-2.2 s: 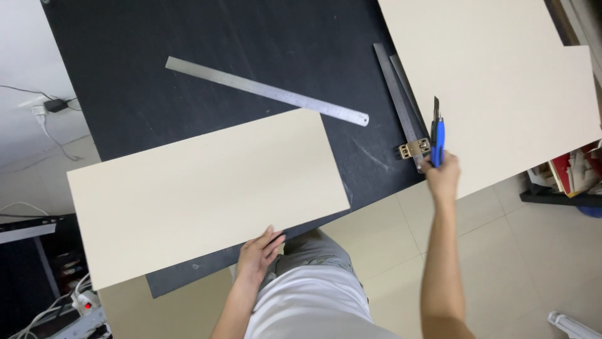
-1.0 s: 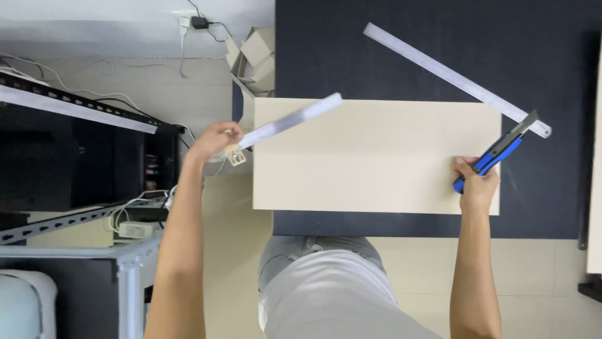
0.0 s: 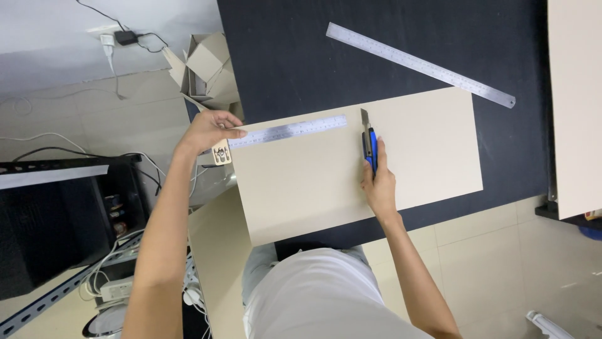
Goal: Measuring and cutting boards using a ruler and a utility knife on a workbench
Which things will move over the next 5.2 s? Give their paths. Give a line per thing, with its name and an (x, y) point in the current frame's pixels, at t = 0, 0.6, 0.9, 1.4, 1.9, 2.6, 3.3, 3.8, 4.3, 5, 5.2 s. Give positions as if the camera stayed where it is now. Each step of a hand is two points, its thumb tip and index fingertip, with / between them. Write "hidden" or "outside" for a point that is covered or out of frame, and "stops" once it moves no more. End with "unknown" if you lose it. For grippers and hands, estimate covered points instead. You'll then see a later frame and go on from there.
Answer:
blue utility knife: (370, 145) (360, 151) (416, 152) (494, 163) (490, 157) (360, 213) (413, 215) (469, 190) outside (358, 77) (408, 82)
steel ruler with brass stop: (280, 133) (281, 133) (280, 132) (289, 193) (285, 201) (286, 196) (288, 220) (296, 250) (254, 213) (224, 157) (258, 174)
rectangular beige board: (356, 164) (357, 163) (357, 164) (358, 167) (351, 154) (350, 148) (349, 164) (384, 166) (569, 178) (350, 160) (344, 155)
left hand: (245, 136)/(241, 126) (245, 136)/(240, 132) (242, 138)/(237, 117) (251, 206)/(233, 156) (250, 210)/(230, 160) (254, 203)/(231, 177) (267, 234)/(250, 205) (260, 259)/(254, 232) (208, 228)/(209, 214) (184, 200)/(176, 191) (221, 192)/(212, 174)
right hand: (368, 164)/(380, 142) (364, 171)/(358, 144) (407, 173)/(415, 156) (463, 168)/(474, 173) (456, 157)/(469, 163) (362, 233)/(367, 209) (392, 206)/(401, 207) (431, 186)/(455, 188) outside (363, 100)/(359, 85) (396, 106)/(398, 99)

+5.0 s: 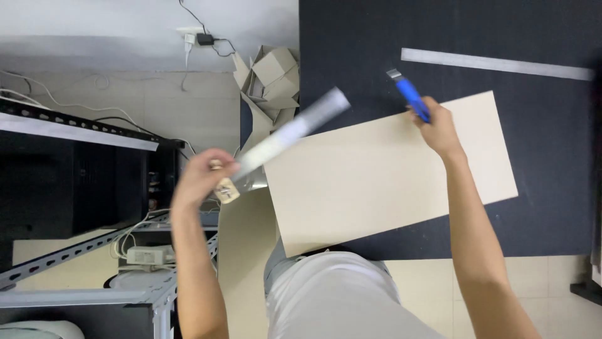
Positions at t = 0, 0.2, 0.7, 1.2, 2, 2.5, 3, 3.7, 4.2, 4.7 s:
blue utility knife: (411, 97) (457, 111) (522, 137) (439, 154) (377, 156) (423, 164) (446, 177) (388, 243) (385, 249) (420, 233)
steel ruler with brass stop: (280, 141) (302, 167) (305, 160) (303, 148) (302, 148) (305, 140) (310, 196) (309, 219) (310, 219) (317, 159)
rectangular beige board: (388, 172) (385, 166) (378, 168) (374, 164) (374, 165) (374, 167) (377, 167) (379, 172) (385, 176) (391, 176)
left hand: (239, 170)/(233, 162) (267, 174)/(262, 158) (270, 166)/(262, 146) (271, 151)/(272, 135) (268, 151)/(268, 142) (270, 140)/(270, 130) (288, 200)/(267, 148) (281, 223)/(267, 189) (287, 223)/(272, 196) (292, 195)/(288, 183)
right hand: (412, 119)/(410, 104) (441, 131)/(444, 125) (500, 150)/(501, 147) (421, 174)/(438, 161) (382, 179)/(380, 154) (416, 185)/(427, 172) (416, 201)/(439, 200) (389, 267)/(393, 243) (386, 282)/(385, 250) (399, 253)/(403, 237)

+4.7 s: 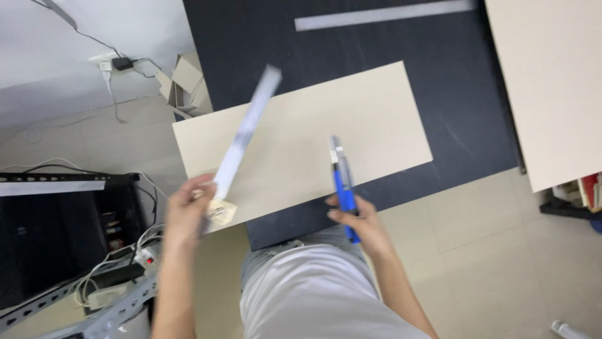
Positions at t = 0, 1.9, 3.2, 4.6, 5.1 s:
blue utility knife: (344, 190) outside (384, 124) (381, 136) (373, 141)
steel ruler with brass stop: (240, 149) (470, 109) stops
long steel ruler: (388, 14) (391, 8) (325, 110) (324, 106) (322, 100)
rectangular beige board: (303, 143) (303, 152) (321, 106) stops
left hand: (215, 188)/(210, 178) (228, 199)/(214, 200) (337, 121)/(323, 79) (336, 134)/(325, 83) (339, 132)/(326, 82)
right hand: (328, 214)/(332, 199) (425, 22)/(436, 12) (387, 135)/(380, 138) (384, 149)/(383, 129) (382, 157)/(375, 139)

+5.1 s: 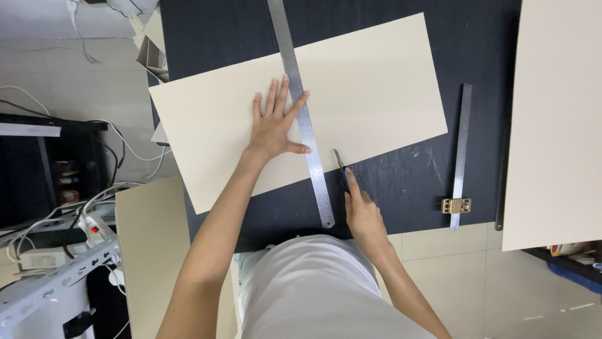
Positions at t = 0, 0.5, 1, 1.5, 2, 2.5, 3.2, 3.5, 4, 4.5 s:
long steel ruler: (301, 111) (301, 112) (303, 113) (303, 113) (304, 114) (304, 114) (312, 110) (314, 108) (316, 104) (316, 102)
left hand: (311, 155)/(308, 93) (310, 155)/(308, 94) (311, 154)/(309, 94) (310, 154)/(307, 92) (310, 153)/(307, 92) (310, 153)/(307, 92) (321, 152)/(305, 86) (327, 149)/(307, 84) stops
right hand: (348, 197)/(347, 173) (352, 202)/(352, 178) (353, 205)/(354, 182) (351, 202)/(354, 175) (349, 203)/(351, 176) (350, 201)/(353, 175) (357, 209)/(350, 173) stops

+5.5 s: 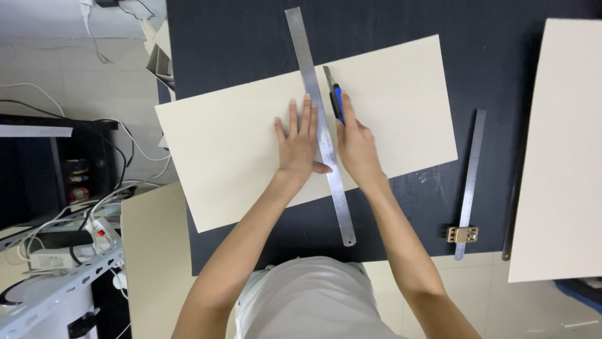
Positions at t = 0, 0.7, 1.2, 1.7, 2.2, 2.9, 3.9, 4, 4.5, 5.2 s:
blue utility knife: (337, 101) (359, 227) (320, 98) (362, 237) (317, 96) (339, 107) (321, 105) (330, 136) (468, 120) (335, 210)
long steel ruler: (321, 127) (319, 130) (319, 130) (319, 132) (318, 132) (319, 131) (317, 129) (319, 133) (320, 137) (277, 144)
square beige board piece: hidden hidden hidden hidden hidden hidden hidden hidden (385, 113) (426, 117)
left hand: (329, 174)/(314, 109) (325, 175)/(312, 109) (327, 176)/(312, 110) (324, 174)/(311, 110) (325, 176)/(311, 110) (326, 176)/(312, 111) (325, 176)/(311, 111) (326, 175)/(311, 111) (325, 177)/(311, 112) (291, 186)/(265, 123)
right hand: (340, 131)/(343, 98) (362, 247)/(353, 215) (329, 119)/(324, 91) (373, 256)/(359, 228) (326, 122)/(319, 93) (347, 144)/(343, 114) (331, 130)/(323, 103) (338, 159)/(329, 132) (444, 139)/(458, 143) (341, 227)/(349, 200)

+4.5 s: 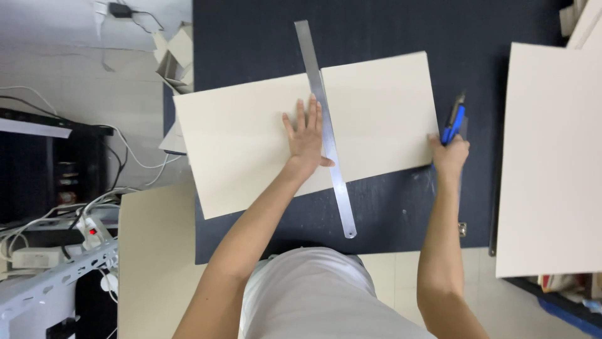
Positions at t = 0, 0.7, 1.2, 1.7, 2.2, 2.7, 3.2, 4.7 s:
blue utility knife: (454, 122) (341, 192) (334, 206) (335, 205) (334, 199) (335, 198) (335, 198) (336, 157)
long steel ruler: (325, 130) (287, 134) (289, 139) (298, 137) (303, 127) stops
square beige board piece: (381, 116) (417, 119) stops
left hand: (330, 168)/(318, 107) (298, 174)/(278, 113) (300, 175)/(276, 114) (307, 175)/(287, 112) (312, 172)/(307, 111) (312, 171)/(314, 116) (311, 172)/(315, 117) (309, 171)/(300, 112)
right hand: (434, 139)/(447, 143) (346, 208)/(354, 184) (335, 231)/(337, 206) (341, 233)/(336, 202) (345, 233)/(335, 199) (346, 233)/(336, 198) (346, 234)/(335, 199) (346, 175)/(335, 153)

